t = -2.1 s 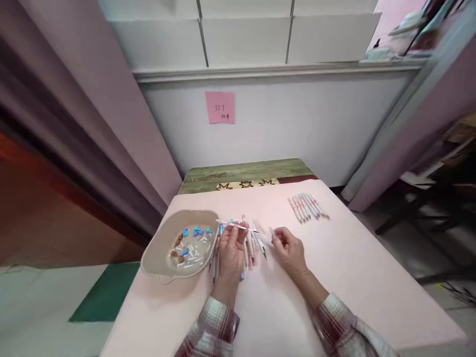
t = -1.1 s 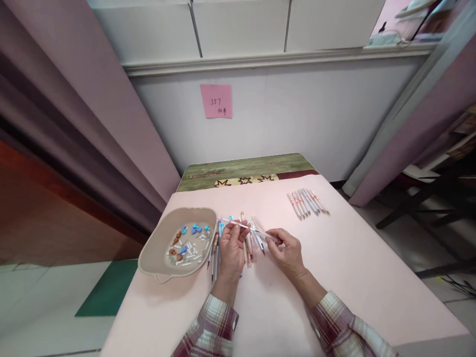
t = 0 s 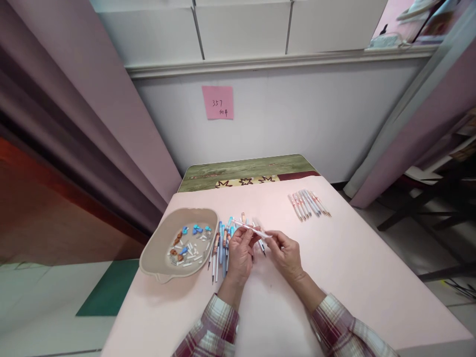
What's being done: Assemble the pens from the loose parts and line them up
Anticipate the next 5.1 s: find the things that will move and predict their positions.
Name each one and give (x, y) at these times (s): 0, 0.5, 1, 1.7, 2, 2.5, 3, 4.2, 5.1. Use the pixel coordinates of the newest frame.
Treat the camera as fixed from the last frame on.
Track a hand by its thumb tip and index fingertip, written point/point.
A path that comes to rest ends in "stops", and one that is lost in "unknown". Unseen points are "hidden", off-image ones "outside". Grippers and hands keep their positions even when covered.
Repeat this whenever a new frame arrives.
white pen with pink pattern: (252, 229) (252, 230) (253, 230) (253, 230) (252, 230) (253, 230) (257, 229) (279, 209) (287, 206)
left hand: (252, 230)/(250, 228) (252, 230)/(250, 229) (253, 230)/(251, 229) (255, 231)/(252, 229) (254, 231)/(252, 229) (254, 231)/(251, 230) (255, 231)/(252, 228) (261, 234)/(261, 232) (241, 230)/(241, 226)
right hand: (266, 239)/(267, 235) (265, 241)/(267, 235) (267, 240)/(268, 241) (266, 241)/(269, 240) (268, 241)/(267, 240) (265, 242)/(267, 239) (268, 238)/(267, 235) (280, 226)/(279, 226) (285, 215)/(289, 220)

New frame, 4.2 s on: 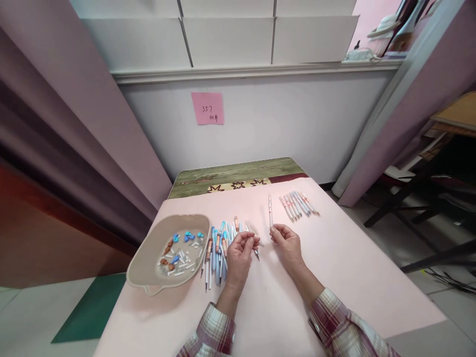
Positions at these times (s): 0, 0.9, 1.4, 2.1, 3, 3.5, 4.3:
white pen with pink pattern: (271, 212) (279, 208) (278, 209) (279, 209) (285, 210) stops
left hand: (254, 237)/(254, 236) (233, 234)/(234, 231) (233, 233)/(231, 229) (231, 233)/(231, 230) (228, 232)/(228, 229) (221, 248)/(217, 242) (245, 268)/(242, 265)
right hand: (272, 229)/(271, 228) (277, 217)/(281, 222) (281, 221)/(284, 221) (288, 217)/(290, 217) (268, 227)/(269, 230) (262, 231)/(264, 239) (262, 237)/(264, 242)

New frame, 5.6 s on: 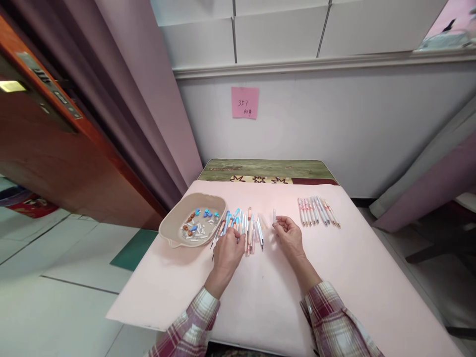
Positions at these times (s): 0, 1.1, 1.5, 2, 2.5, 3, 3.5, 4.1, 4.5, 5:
translucent pen grip section: (274, 217) (266, 221) (276, 216) (275, 216) (274, 219) (273, 220) (274, 219) (273, 221) (276, 218) (268, 226)
left hand: (241, 235)/(239, 240) (245, 219)/(245, 219) (243, 239)/(240, 242) (245, 242)/(240, 244) (244, 242)/(240, 244) (257, 234)/(258, 235) (263, 242)/(259, 242) (263, 245)/(261, 246) (232, 226)/(235, 229) (234, 231)/(238, 234)
right hand: (275, 223)/(276, 219) (270, 226)/(268, 228) (279, 219)/(275, 220) (278, 219)/(273, 221) (277, 219)/(274, 220) (274, 222)/(274, 224) (275, 222)/(274, 224) (275, 223)/(273, 225) (276, 222)/(275, 221) (269, 228)/(271, 230)

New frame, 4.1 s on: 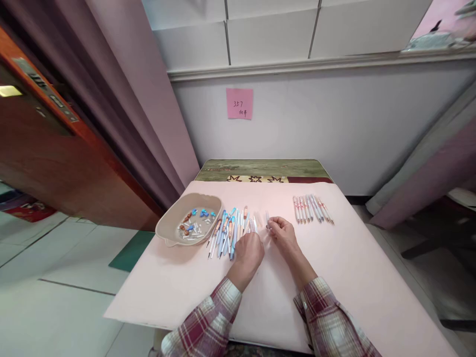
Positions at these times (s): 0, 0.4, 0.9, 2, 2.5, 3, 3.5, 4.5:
white pen with peach pattern: hidden hidden hidden hidden hidden (245, 225) (246, 231) (241, 204)
thin white pen refill: (256, 224) (256, 224) (256, 224) (255, 226) (255, 224) (257, 218) (258, 218) (255, 214)
left hand: (259, 243)/(257, 244) (228, 225)/(230, 227) (229, 230)/(234, 232) (251, 242)/(248, 241) (238, 224)/(236, 229) (249, 236)/(245, 236) (246, 250)/(242, 253) (242, 205)/(242, 208)
right hand: (269, 221)/(268, 223) (271, 220)/(270, 219) (264, 226)/(266, 229) (258, 239)/(262, 241) (261, 235)/(261, 239) (262, 228)/(262, 234) (262, 227)/(263, 232) (264, 225)/(265, 228)

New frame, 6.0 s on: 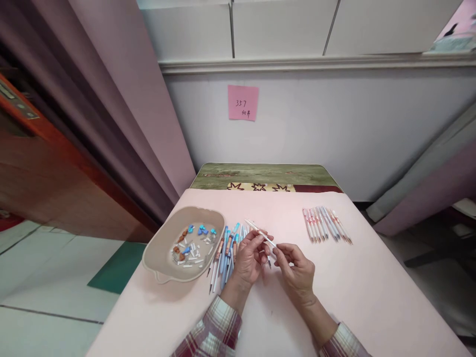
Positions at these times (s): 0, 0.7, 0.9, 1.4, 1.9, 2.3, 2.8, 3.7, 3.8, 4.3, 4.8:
white pen with peach pattern: (260, 233) (247, 228) (246, 227) (247, 226) (248, 227) (248, 227) (250, 228) (265, 234) stops
left hand: (264, 235)/(265, 235) (245, 227)/(245, 226) (243, 227)/(243, 226) (248, 227)/(245, 226) (249, 228)/(247, 227) (251, 228)/(248, 228) (252, 229)/(250, 228) (264, 234)/(263, 233) stops

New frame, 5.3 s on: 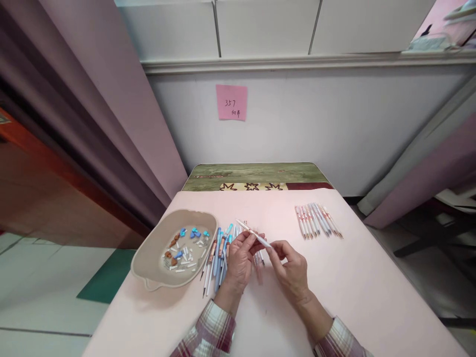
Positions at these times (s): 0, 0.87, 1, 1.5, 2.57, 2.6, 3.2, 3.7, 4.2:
white pen with peach pattern: (256, 235) (256, 235) (256, 235) (257, 239) (297, 221) (295, 225) (295, 225) (296, 225) (292, 227)
left hand: (256, 235)/(255, 235) (256, 236)/(255, 236) (256, 236)/(254, 237) (258, 236)/(253, 237) (239, 236)/(238, 236) (237, 237)/(236, 237) (237, 255)/(235, 254) (244, 261)/(240, 261) (244, 265)/(241, 265)
right hand: (271, 249)/(271, 252) (269, 249)/(269, 253) (270, 249)/(268, 254) (266, 252)/(266, 252) (292, 232)/(293, 237) (288, 234)/(289, 238) (277, 245)/(278, 248) (298, 234)/(301, 238) (295, 236)/(298, 239)

